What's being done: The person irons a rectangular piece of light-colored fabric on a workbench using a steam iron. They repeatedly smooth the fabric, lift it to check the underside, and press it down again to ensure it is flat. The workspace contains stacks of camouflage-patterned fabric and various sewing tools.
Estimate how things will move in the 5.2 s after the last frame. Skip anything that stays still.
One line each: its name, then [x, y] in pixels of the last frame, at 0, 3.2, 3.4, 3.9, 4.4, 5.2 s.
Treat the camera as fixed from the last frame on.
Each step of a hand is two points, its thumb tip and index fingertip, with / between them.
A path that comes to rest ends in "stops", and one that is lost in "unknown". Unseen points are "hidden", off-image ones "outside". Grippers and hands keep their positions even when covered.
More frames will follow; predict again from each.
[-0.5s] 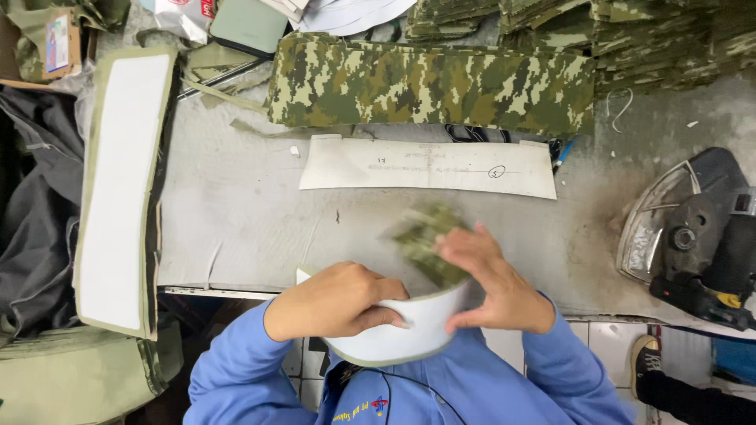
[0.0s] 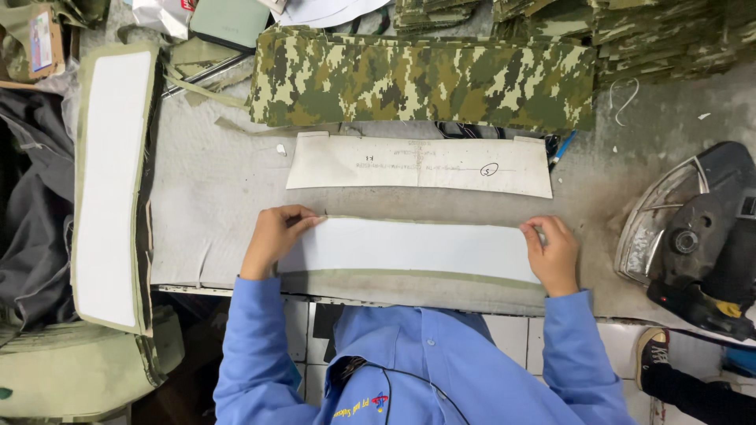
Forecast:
white cardboard pattern template: [418, 164] [421, 246] stops
left hand: [322, 218]/[318, 217] [297, 235]/[293, 233] [296, 234]/[291, 235] stops
right hand: [522, 224]/[526, 226] [604, 319]/[614, 305] [541, 267]/[548, 252] [538, 264]/[543, 251] [517, 266]/[524, 246] [533, 239]/[530, 233]

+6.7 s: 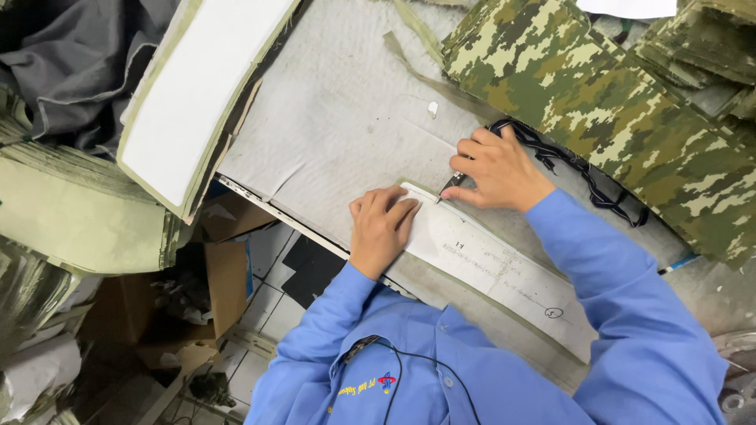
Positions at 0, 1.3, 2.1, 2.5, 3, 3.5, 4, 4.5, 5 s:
black thread snips with cord: [456, 179] [497, 209] [610, 276] [602, 276] [641, 257] [643, 265] stops
steam iron: [738, 366] [738, 366] [738, 366] [738, 366] [738, 366] [738, 366] [670, 387] [613, 348] [567, 300]
left hand: [416, 208]/[414, 206] [424, 211]/[417, 205] [573, 282]/[578, 279] [585, 281]/[577, 283] [591, 289]/[586, 289] [577, 293]/[579, 291] [571, 295]/[578, 292] [549, 282]/[555, 283] [485, 245]/[494, 244]
right hand: [441, 194]/[465, 170] [490, 226]/[509, 200] [608, 291]/[627, 271] [601, 291]/[615, 267] [645, 283]/[656, 248] [671, 346]/[684, 327] [716, 394]/[736, 396] [641, 361]/[660, 333] [579, 317]/[595, 283]

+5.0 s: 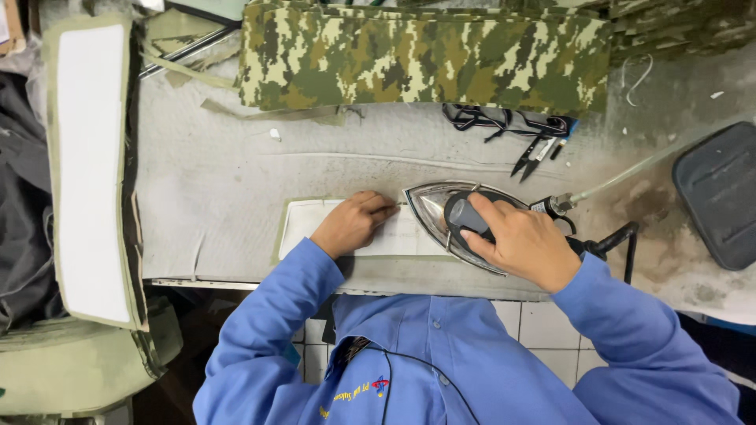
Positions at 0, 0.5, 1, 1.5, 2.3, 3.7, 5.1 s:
camouflage fabric strip with white backing: [396, 233] [396, 233] [396, 233] [396, 233] [396, 233] [396, 233] [408, 190]
steam iron: [475, 224] [439, 218] [417, 215] [411, 209] [404, 212] hidden [703, 232]
left hand: [386, 217]/[396, 212] [350, 201]/[358, 192] [343, 204]/[344, 200] [335, 203]/[336, 203] [322, 202]/[320, 205] [295, 227]/[291, 222] [341, 220]/[344, 225]
right hand: [470, 236]/[472, 199] [428, 229]/[430, 192] [405, 228]/[408, 191] [399, 220]/[402, 187] [389, 222]/[392, 189] unknown

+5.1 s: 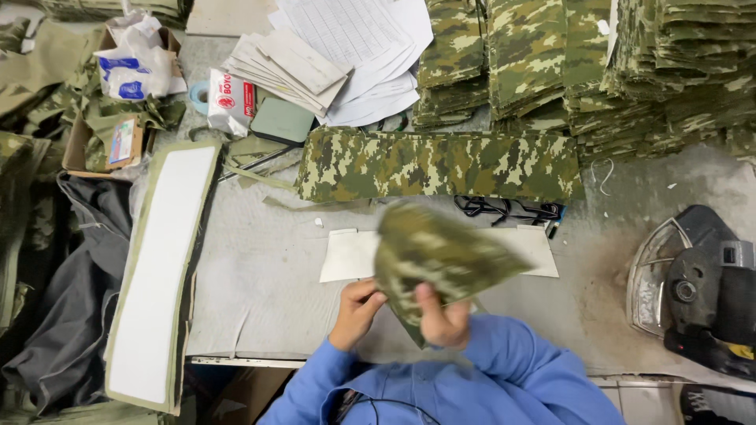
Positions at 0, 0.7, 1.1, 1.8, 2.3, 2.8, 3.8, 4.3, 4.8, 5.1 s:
camouflage fabric strip with white backing: [437, 266] [454, 166] [438, 170] stops
camouflage fabric strip with white backing: [159, 269] [159, 269] [165, 258] [316, 306] [456, 321] [444, 314] stops
white cardboard pattern template: [439, 251] [439, 251] [440, 258] [441, 258] [441, 258] [440, 258] [445, 314] [448, 317] [448, 316] [443, 313]
black thread snips with cord: [552, 224] [552, 224] [552, 224] [552, 224] [552, 224] [552, 224] [552, 224] [533, 243] [451, 243] [404, 252]
left hand: [383, 292]/[384, 297] [364, 138]/[355, 118] [175, 285]/[135, 299] [340, 316]/[335, 293] [373, 295]/[369, 287] [333, 266]/[323, 258] [332, 305]/[328, 304] stops
right hand: [436, 289]/[438, 272] [554, 180]/[561, 171] [553, 280]/[556, 277] [528, 293]/[541, 276] [538, 297]/[539, 300] [550, 267]/[562, 252] [564, 328]/[559, 316] [555, 252]/[537, 242] [455, 244]/[450, 242] [407, 257]/[406, 250]

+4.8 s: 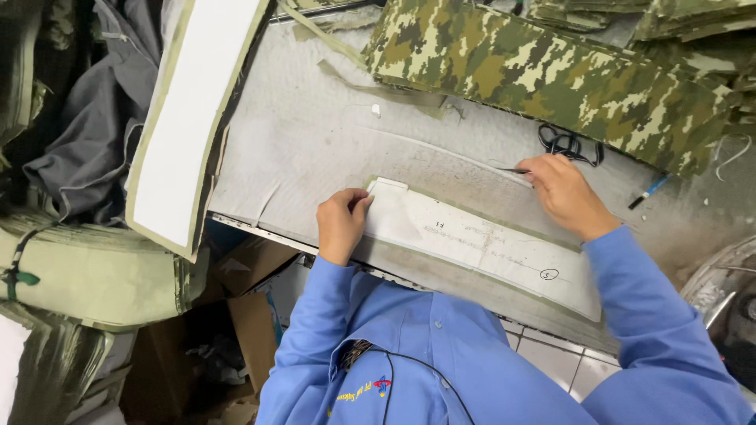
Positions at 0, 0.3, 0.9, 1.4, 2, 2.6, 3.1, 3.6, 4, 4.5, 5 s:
black thread snips with cord: [522, 171] [459, 163] [410, 157] [413, 162] [604, 227] [594, 229] [593, 227] [633, 208] stops
steam iron: [726, 301] [726, 301] [726, 301] [726, 301] [726, 301] [726, 301] [726, 301] [733, 311] [636, 314] [552, 274] [487, 232]
left hand: [368, 198]/[366, 196] [364, 200]/[364, 197] [363, 199]/[363, 195] [363, 199]/[363, 196] [498, 238]/[507, 216] [556, 244]/[555, 246] [557, 236]/[564, 234] [559, 252]/[567, 248] [553, 254]/[565, 249] [488, 231]/[497, 230] [422, 208]/[434, 205]
right hand: [527, 174]/[520, 170] [465, 172]/[465, 165] [403, 180]/[420, 157] [405, 180]/[419, 156] [587, 239]/[606, 220] [582, 243]/[596, 221] [584, 241]/[598, 217] outside [713, 298]/[737, 271] [595, 280]/[602, 240] [501, 231]/[502, 192]

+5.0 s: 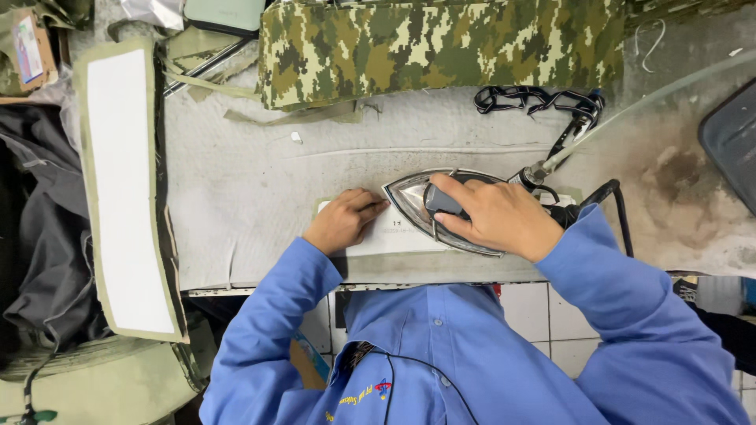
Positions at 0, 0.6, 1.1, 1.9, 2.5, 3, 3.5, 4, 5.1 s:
camouflage fabric strip with white backing: [402, 234] [402, 234] [402, 234] [402, 234] [402, 234] [402, 234] [417, 196] [446, 46] [434, 43]
white cardboard pattern template: [431, 228] [431, 228] [431, 228] [431, 228] [441, 228] [439, 148] [445, 145] [445, 145] [436, 145]
steam iron: [451, 209] [450, 208] [411, 213] [717, 193] [730, 187] stops
left hand: [376, 215]/[386, 207] [359, 203]/[353, 203] [342, 215]/[334, 202] [325, 223]/[319, 213] [322, 230]/[315, 229] [314, 219]/[287, 212] [354, 217]/[347, 189] [346, 31]/[338, 27] [132, 220]/[86, 241]
right hand: [444, 216]/[433, 178] [432, 217]/[420, 174] [388, 227]/[375, 190] [743, 154]/outside [538, 219]/[559, 200] [544, 134]/[564, 118] [403, 222]/[408, 204] [581, 63]/[665, 27] [551, 156]/[564, 148]

